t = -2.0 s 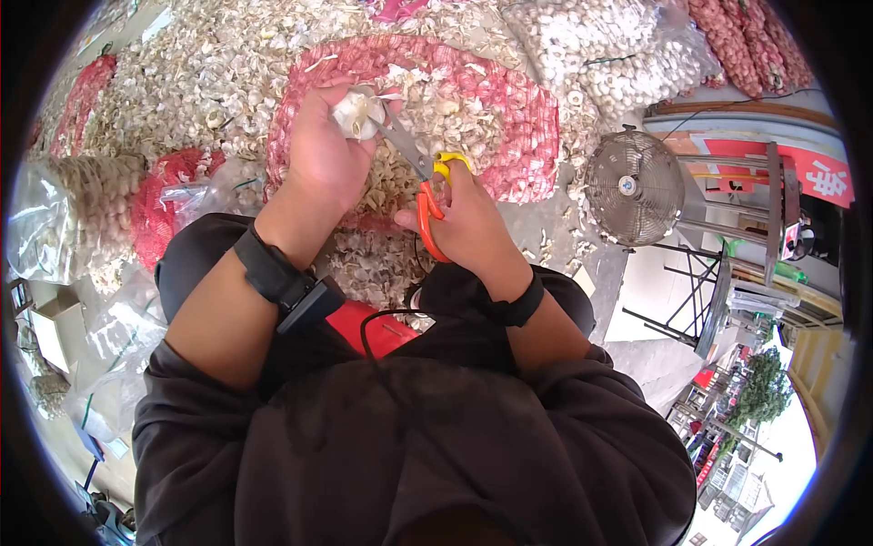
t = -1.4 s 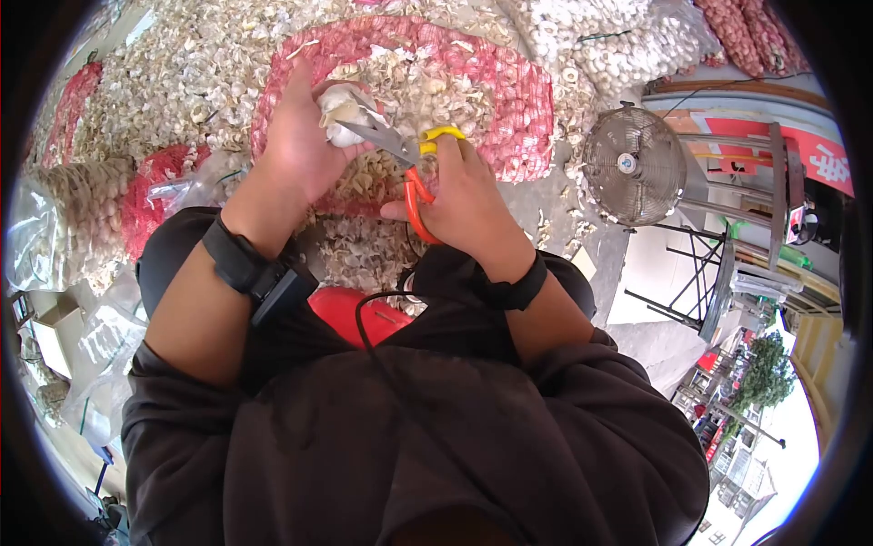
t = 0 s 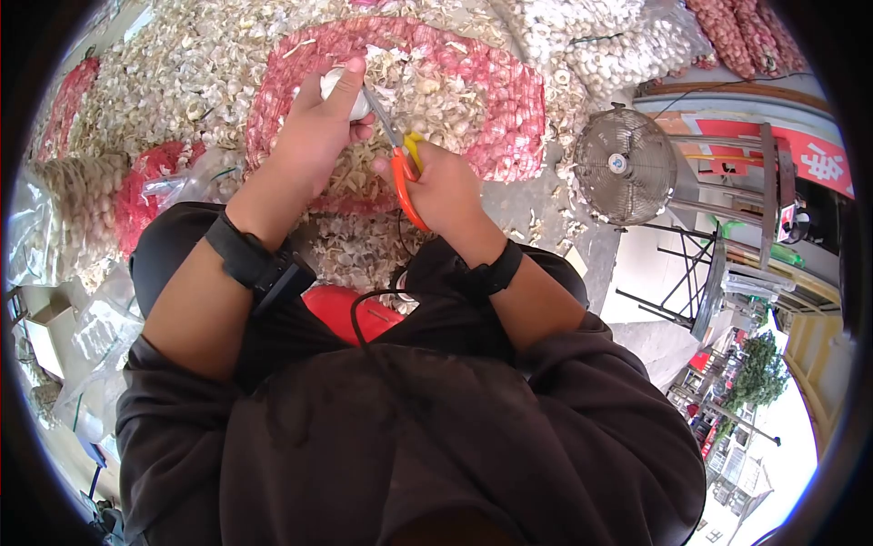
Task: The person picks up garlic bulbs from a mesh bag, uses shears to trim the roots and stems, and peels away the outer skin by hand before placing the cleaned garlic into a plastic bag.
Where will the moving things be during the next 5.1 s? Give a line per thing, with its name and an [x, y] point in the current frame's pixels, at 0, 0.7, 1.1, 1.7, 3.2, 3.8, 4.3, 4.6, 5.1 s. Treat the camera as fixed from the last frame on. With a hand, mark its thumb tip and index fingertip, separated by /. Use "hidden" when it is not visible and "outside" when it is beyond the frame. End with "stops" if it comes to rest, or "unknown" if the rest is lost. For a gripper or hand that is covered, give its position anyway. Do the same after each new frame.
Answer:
shears with orange and yellow handles: [401, 146] [352, 154] stops
white garlic bulb: [346, 94] [382, 114] [409, 146] [397, 131] [382, 148] [376, 150] [378, 152] [376, 140] [388, 142]
left hand: [356, 60]/[358, 82] [391, 94]/[403, 87] [390, 100]/[420, 112] [375, 100]/[397, 102] [352, 103]/[375, 110] [363, 89]/[382, 119] [403, 155]/[391, 120] [404, 157]/[393, 121] [408, 118]/[408, 138]
right hand: [377, 167]/[413, 172] [416, 122]/[411, 115] [413, 127]/[395, 125] [405, 131]/[388, 125] [374, 164]/[381, 146] [398, 151]/[387, 152] [403, 159]/[411, 101] [390, 176]/[391, 126] [422, 157]/[418, 133]

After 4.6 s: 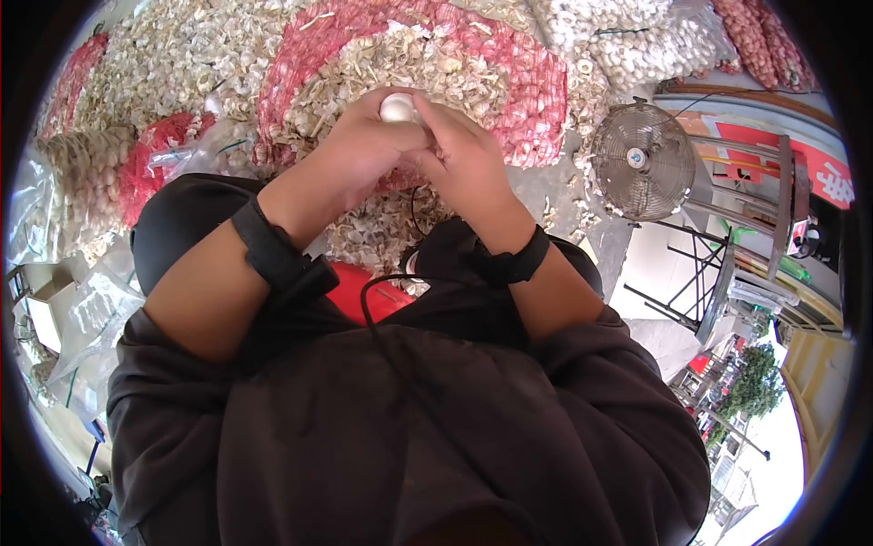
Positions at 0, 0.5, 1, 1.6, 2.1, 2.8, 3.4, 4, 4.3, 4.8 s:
white garlic bulb: [400, 113] [412, 116] [397, 131] [421, 148] [404, 136] [400, 115] [347, 201] hidden hidden hidden
clear plastic bag with green stripe: [93, 317] [93, 317] [93, 317] [93, 317] [93, 317] [93, 317] [93, 317] [150, 369] [130, 344] [154, 362]
left hand: [429, 133]/[418, 95] [436, 91]/[433, 113] [394, 89]/[406, 113] [440, 151]/[428, 122] [441, 126]/[416, 111] [411, 128]/[401, 88] [396, 231]/[372, 200] [142, 416]/[141, 407] [75, 396]/[75, 384] [94, 410]/[91, 387]
right hand: [412, 151]/[417, 99] [448, 134]/[445, 108] [405, 159]/[412, 118] [453, 131]/[444, 84] [419, 160]/[420, 137] [414, 159]/[412, 117] [400, 154]/[406, 158] [395, 218]/[387, 206] [397, 216]/[387, 203] [374, 220]/[365, 204]

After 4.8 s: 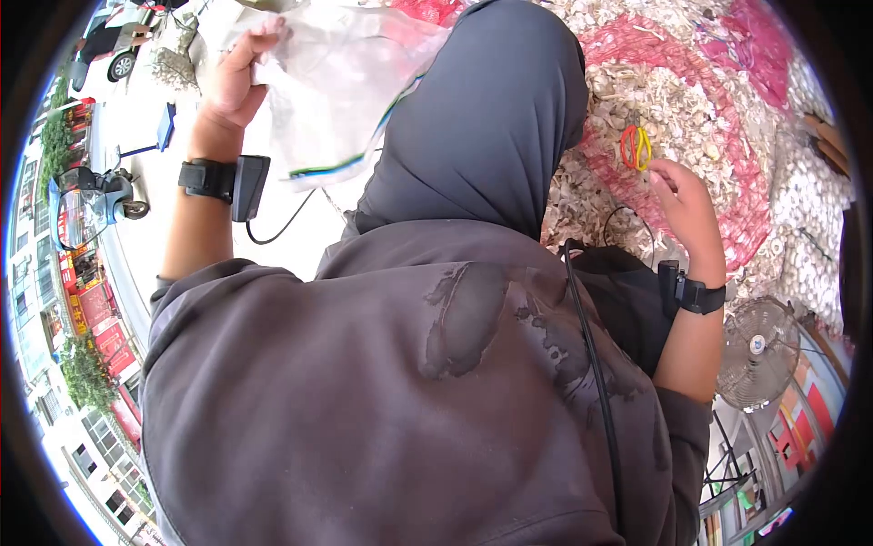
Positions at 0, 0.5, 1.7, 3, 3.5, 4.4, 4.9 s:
shears with orange and yellow handles: [634, 139] [634, 139] [634, 139] [634, 139] [634, 139] [667, 122] [689, 110]
garlic bulb with exposed cloves: hidden hidden hidden hidden hidden [707, 131] [706, 112]
clear plastic bag with green stripe: [341, 93] [512, 30] [429, 56] outside stops
left hand: [269, 39]/[288, 28] [605, 194]/[623, 176] [568, 28]/[573, 13] [634, 218]/[629, 210] [661, 202]/[667, 194] [710, 128]/[717, 115] [715, 96]/[722, 102]
right hand: [652, 177]/[650, 163] [648, 134]/[639, 132] [689, 300]/[696, 282] [653, 191]/[655, 188] [656, 185]/[665, 180] [616, 149]/[623, 146] [673, 128]/[677, 118]

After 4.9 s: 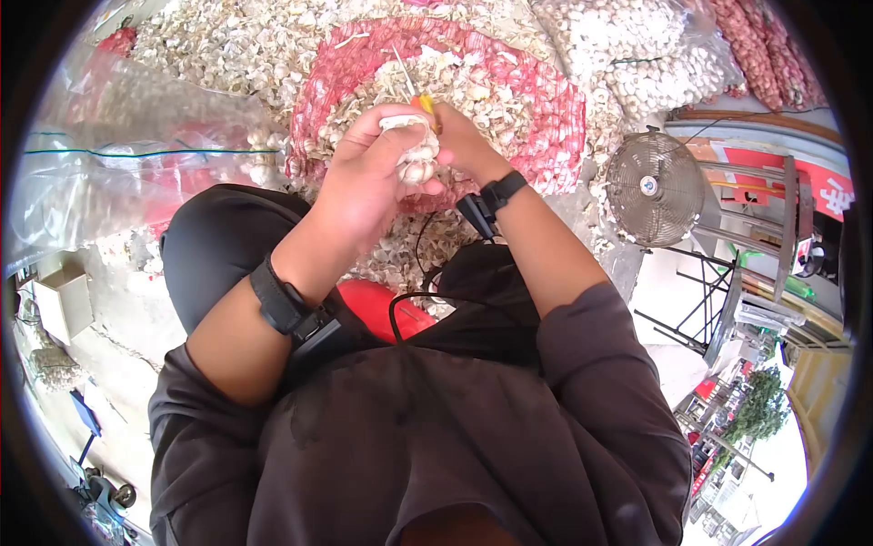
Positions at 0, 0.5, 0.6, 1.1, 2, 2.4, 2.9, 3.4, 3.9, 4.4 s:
shears with orange and yellow handles: [421, 102] [459, 157] [445, 158] [433, 158] hidden hidden hidden [427, 137] stops
garlic bulb with exposed cloves: [413, 152] [360, 134] [366, 134] [376, 128] [451, 189] [445, 177] [428, 168] [447, 183] [433, 189] [418, 185]
left hand: [410, 125]/[425, 115] [340, 103]/[372, 83] [345, 94]/[384, 79] [336, 83]/[372, 76] [434, 140]/[457, 158] [439, 142]/[449, 153] [442, 150]/[434, 142] [477, 184]/[473, 171] [423, 144]/[458, 158] [398, 134]/[445, 152]
right hand: [417, 139]/[416, 121] [433, 250]/[464, 161] [427, 252]/[456, 165] [427, 206]/[453, 181] [476, 153]/[436, 159] [470, 147]/[442, 164] [451, 181]/[442, 174] [464, 210]/[461, 165] [449, 205]/[445, 180] [437, 205]/[424, 173]

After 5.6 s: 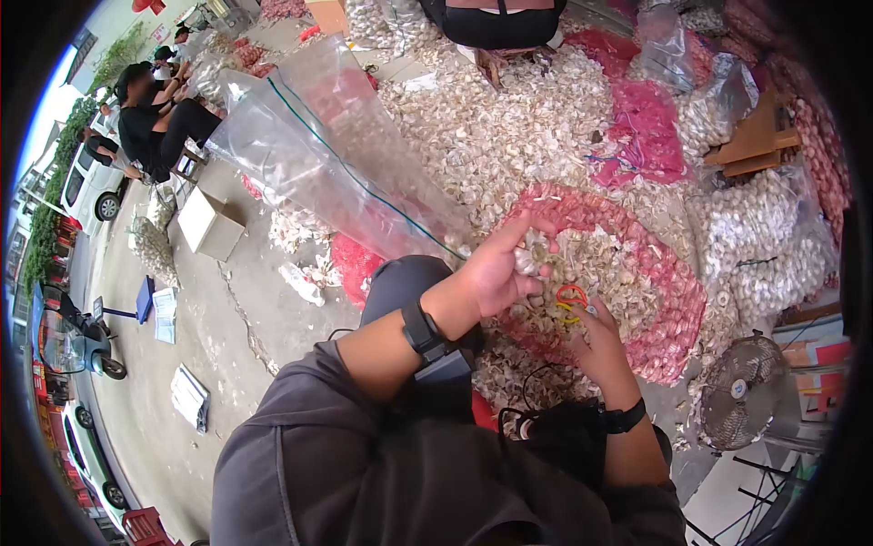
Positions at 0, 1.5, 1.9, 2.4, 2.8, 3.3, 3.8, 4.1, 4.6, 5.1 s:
garlic bulb with exposed cloves: [528, 259] [461, 360] hidden hidden hidden hidden hidden hidden hidden hidden
clear plastic bag with green stripe: [327, 157] [430, 223] [409, 222] [379, 230] [366, 197] stops
left hand: [524, 212]/[547, 229] [469, 374]/[482, 362] [455, 277]/[468, 266] [448, 273]/[412, 211] [532, 496]/[559, 494] [545, 389]/[548, 385] [546, 385]/[552, 381] [544, 384]/[550, 382] [542, 386]/[552, 383] [589, 289]/[583, 271]
right hand: [577, 337]/[577, 307] [509, 386]/[511, 380] [485, 458]/[481, 453] [507, 462]/[507, 458] [572, 333]/[577, 319] [578, 326]/[580, 325] [543, 304]/[543, 290] [540, 306]/[546, 290] [516, 314]/[524, 304] [555, 279]/[557, 267]

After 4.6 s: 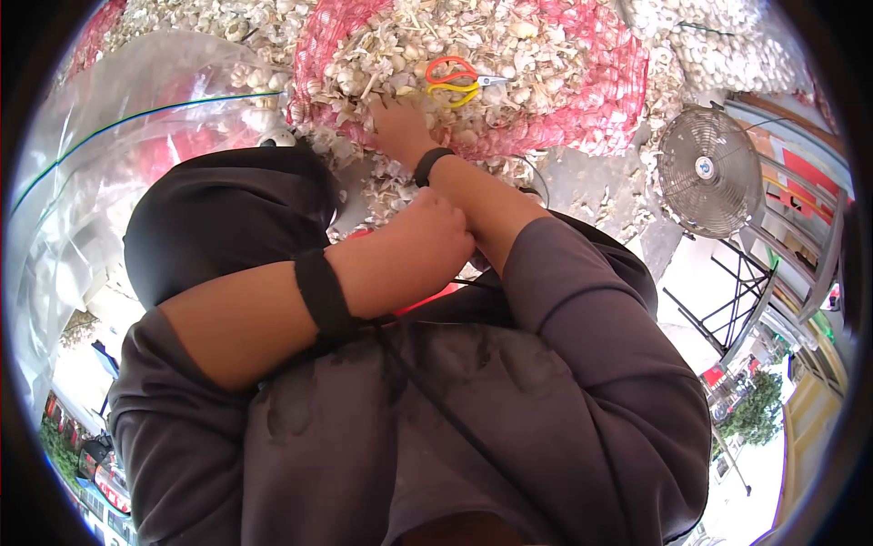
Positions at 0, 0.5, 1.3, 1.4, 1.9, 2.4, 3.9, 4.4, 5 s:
shears with orange and yellow handles: [468, 82] [468, 82] [468, 82] [497, 103] [478, 88] [515, 124] [526, 133] [612, 82] [587, 97]
garlic bulb with long stem: hidden hidden [473, 43] [474, 38] outside outside outside [485, 54] [510, 73]
left hand: [439, 254]/[454, 238] [457, 80]/[432, 47] [444, 15]/[489, 1] [448, 5]/[486, 2] outside outside [549, 11]/outside [504, 6]/[518, 23] [538, 88]/[516, 62]
right hand: [373, 130]/[378, 111] [402, 67]/[402, 46] [441, 89]/[454, 79] [454, 87]/[471, 78] [469, 65]/[473, 72] [571, 115]/[468, 78] [462, 143]/[537, 72] [553, 64]/[556, 63] [555, 73]/[558, 72]

